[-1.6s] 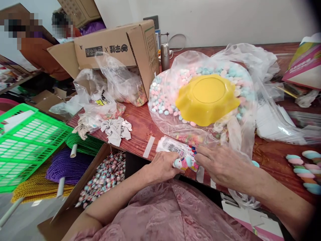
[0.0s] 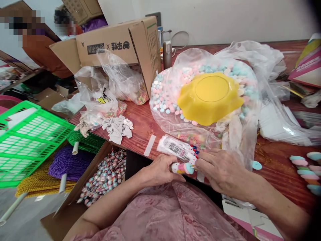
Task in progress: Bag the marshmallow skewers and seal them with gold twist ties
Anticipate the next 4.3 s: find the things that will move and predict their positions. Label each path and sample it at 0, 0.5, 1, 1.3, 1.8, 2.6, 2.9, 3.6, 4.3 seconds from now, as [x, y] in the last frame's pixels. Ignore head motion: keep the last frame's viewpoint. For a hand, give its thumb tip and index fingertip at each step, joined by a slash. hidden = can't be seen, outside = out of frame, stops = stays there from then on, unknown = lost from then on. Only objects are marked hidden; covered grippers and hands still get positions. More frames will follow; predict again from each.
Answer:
bagged marshmallow skewer: [183, 168] [182, 165] [180, 167] [183, 170] [181, 153] [172, 151] [176, 154] [167, 159] [166, 162]
left hand: [187, 183]/[183, 170] [183, 181]/[180, 170] [191, 189]/[185, 174] [192, 191]/[189, 177] [182, 164]/[174, 159] [176, 173]/[174, 165] [182, 166]/[178, 159] [169, 178]/[165, 169] [176, 186]/[167, 173]
right hand: [209, 167]/[201, 171] [201, 160]/[198, 166] [198, 163]/[199, 171] [201, 163]/[201, 171] [198, 147]/[195, 148] [191, 146]/[184, 146] [190, 149]/[190, 154] [184, 154]/[185, 161] [176, 161]/[175, 164]

